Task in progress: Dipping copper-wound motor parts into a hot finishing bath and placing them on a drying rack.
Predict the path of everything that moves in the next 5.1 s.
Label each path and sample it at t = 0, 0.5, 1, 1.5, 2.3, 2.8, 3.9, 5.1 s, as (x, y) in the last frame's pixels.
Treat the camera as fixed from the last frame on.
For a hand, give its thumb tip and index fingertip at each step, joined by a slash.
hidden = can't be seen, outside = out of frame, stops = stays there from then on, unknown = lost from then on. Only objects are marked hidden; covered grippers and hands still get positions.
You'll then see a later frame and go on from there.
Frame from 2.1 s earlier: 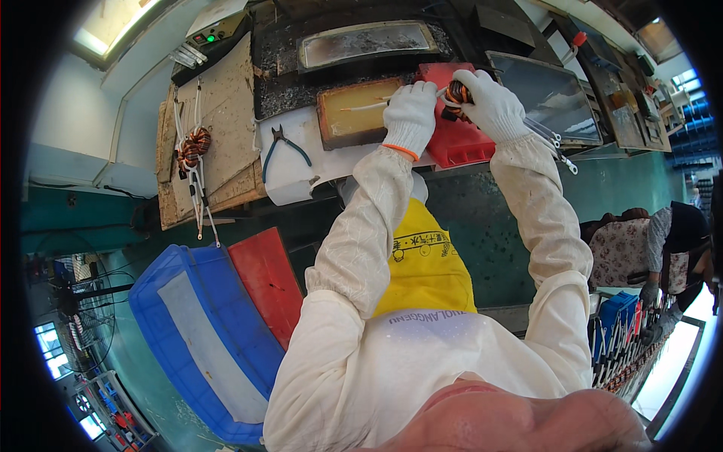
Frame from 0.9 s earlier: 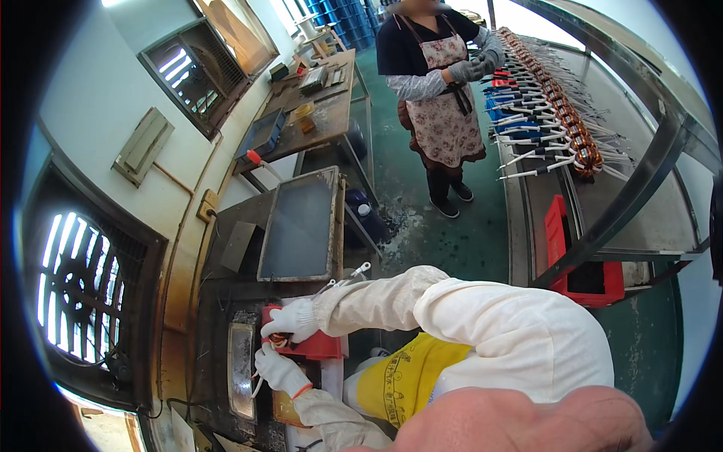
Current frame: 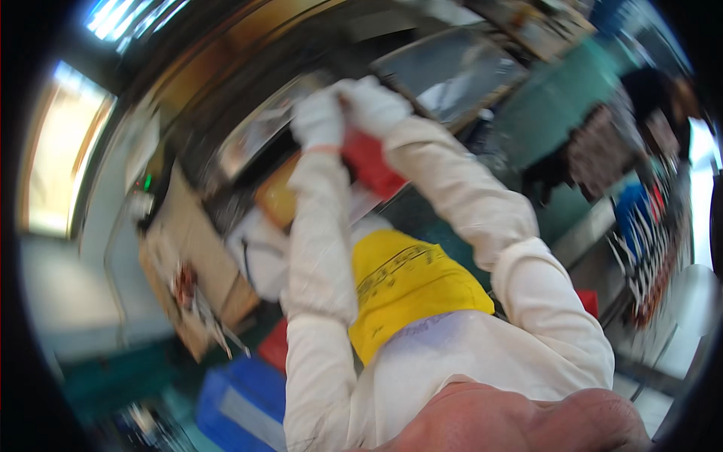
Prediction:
copper-wound toroidal coil with white leads: (342, 105) (350, 101) (346, 100) (342, 100) (336, 104) (325, 109) (322, 113) (392, 121)
left hand: (326, 103)/(326, 107) (330, 102)/(329, 101) (329, 106)/(327, 103) (326, 104)/(322, 103) (325, 103)/(322, 103) (324, 112)/(314, 105) (321, 110)/(317, 106) (380, 103)/(384, 82)
right hand: (345, 107)/(335, 94) (349, 107)/(335, 86) (348, 105)/(333, 85) (344, 107)/(329, 87) (340, 108)/(330, 92) (335, 111)/(324, 98) (335, 112)/(324, 102) (383, 136)/(401, 108)

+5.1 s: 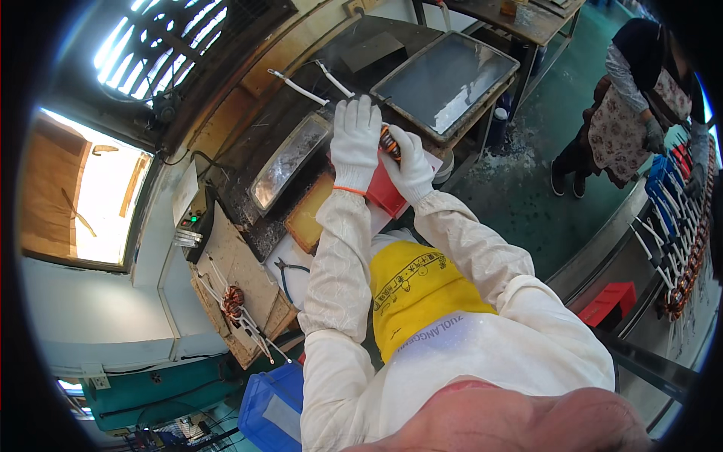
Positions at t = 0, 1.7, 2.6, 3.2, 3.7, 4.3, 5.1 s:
copper-wound toroidal coil with white leads: (387, 141) (381, 142) (412, 136) (500, 132) (507, 126) (617, 194) (677, 291)
left hand: (374, 127)/(374, 108) (365, 137)/(368, 108) (369, 173)/(366, 145) (386, 176)/(390, 156) (385, 176)/(388, 157) (376, 175)/(382, 157) (380, 173)/(386, 155)
right hand: (384, 156)/(392, 128) (382, 159)/(386, 131) (417, 135)/(417, 112) (502, 130)/(506, 113) (505, 129)/(509, 116) (613, 196)/(618, 178) (675, 290)/(684, 293)

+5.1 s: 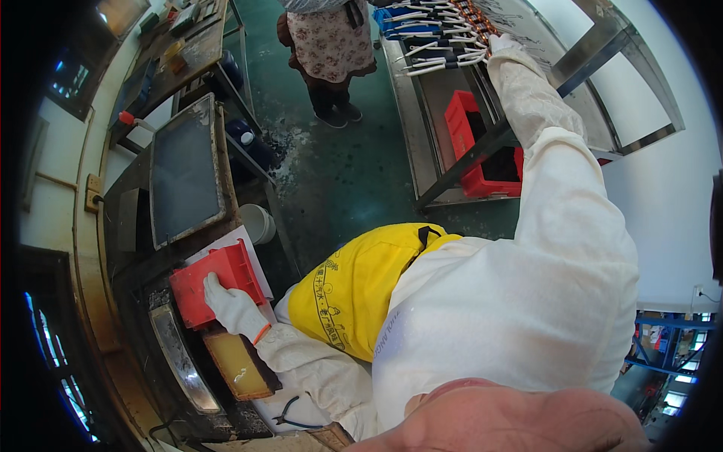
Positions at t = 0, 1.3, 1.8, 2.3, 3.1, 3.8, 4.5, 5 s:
copper-wound toroidal coil with white leads: (488, 47) (500, 56) (507, 69) stops
copper-wound toroidal coil with white leads: outside outside outside outside outside outside (229, 379) (250, 320)
left hand: (223, 290)/(211, 274) (225, 291)/(212, 274) (224, 294)/(210, 276) (229, 338)/(212, 335) outside outside (253, 381)/(223, 382) (266, 338)/(235, 332)
right hand: (487, 50)/(496, 41) (505, 44)/(520, 50) (451, 45)/(462, 27) (310, 191)/(289, 174) (288, 281)/(270, 287) (290, 286)/(273, 292) (217, 236)/(209, 235) (230, 206)/(232, 198)

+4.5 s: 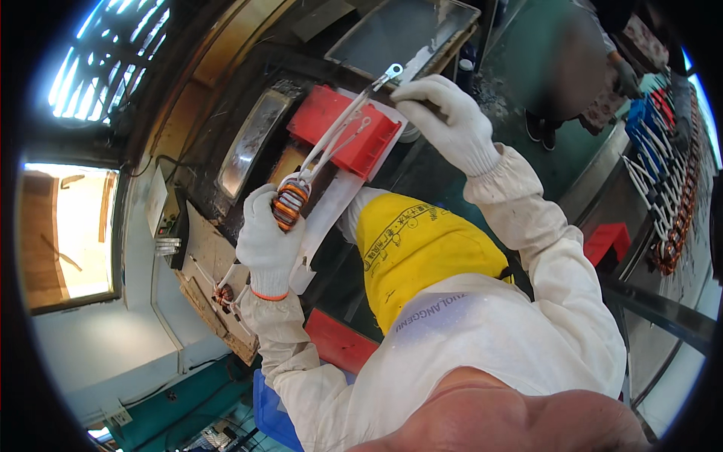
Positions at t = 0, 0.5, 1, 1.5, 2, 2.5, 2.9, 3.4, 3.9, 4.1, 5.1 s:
copper-wound toroidal coil with white leads: (290, 201) (352, 188) (373, 186) (393, 227) (399, 239) (413, 202) (413, 196) (416, 199) (420, 196) (419, 193) (429, 200)
left hand: (293, 217)/(273, 194) (343, 204)/(331, 176) (370, 198)/(361, 172) (380, 212)/(426, 210) (398, 222)/(438, 223) (411, 209)/(398, 185) (408, 206)/(395, 179) (409, 214)/(400, 180) (410, 210)/(405, 176) (411, 207)/(404, 174) (417, 213)/(413, 181)
right hand: (406, 108)/(400, 101) (436, 102)/(441, 99) (533, 114)/(522, 123) (479, 109)/(463, 111) (449, 103)/(436, 115) (538, 119)/(527, 123) (504, 125)/(489, 125) (492, 133)/(481, 135) (531, 118)/(518, 118) (515, 131)/(506, 130) (515, 135)/(509, 135)

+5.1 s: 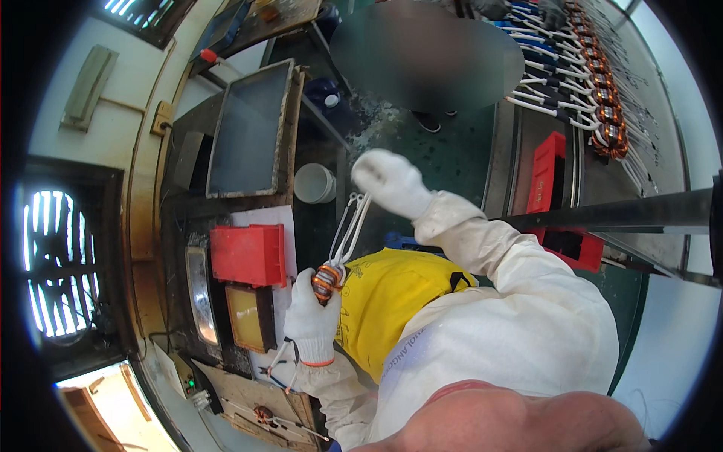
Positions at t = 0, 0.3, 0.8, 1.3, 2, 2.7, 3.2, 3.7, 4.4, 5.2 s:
copper-wound toroidal coil with white leads: (328, 281) (325, 279) (316, 291) (285, 287) (226, 241) (225, 250) (228, 256) (227, 270) (231, 259) (229, 266)
left hand: (329, 294)/(309, 273) (330, 291)/(308, 270) (321, 298)/(299, 279) (295, 292)/(267, 274) (233, 249)/(212, 239) (234, 258)/(212, 247) (244, 260)/(214, 254) (240, 270)/(214, 268) (233, 279)/(227, 278) (234, 283)/(222, 279)
right hand: (357, 175)/(357, 175) (366, 156)/(363, 167) (271, 71)/(255, 49) (317, 281)/(292, 274) (352, 269)/(335, 263) (262, 258)/(236, 255) (243, 256)/(204, 256) (238, 264)/(227, 259) (240, 246)/(219, 249) (232, 249)/(215, 257)

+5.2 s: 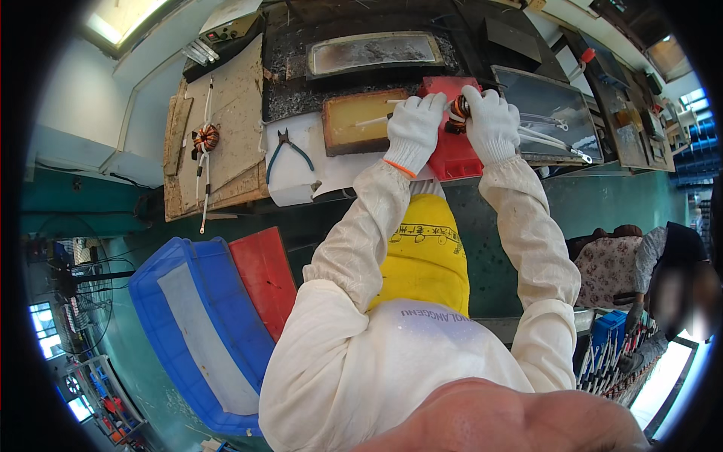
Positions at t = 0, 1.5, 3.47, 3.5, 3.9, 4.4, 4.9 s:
copper-wound toroidal coil with white leads: (459, 110) (461, 90) (470, 78) (471, 78) (465, 78) stops
left hand: (438, 114)/(441, 98) (451, 73)/(451, 69) (462, 67)/(460, 63) (461, 68)/(459, 64) (456, 67)/(455, 62) stops
right hand: (475, 114)/(468, 93) (459, 108)/(466, 71) (459, 95)/(474, 61) (460, 95)/(474, 61) (459, 95)/(473, 64) stops

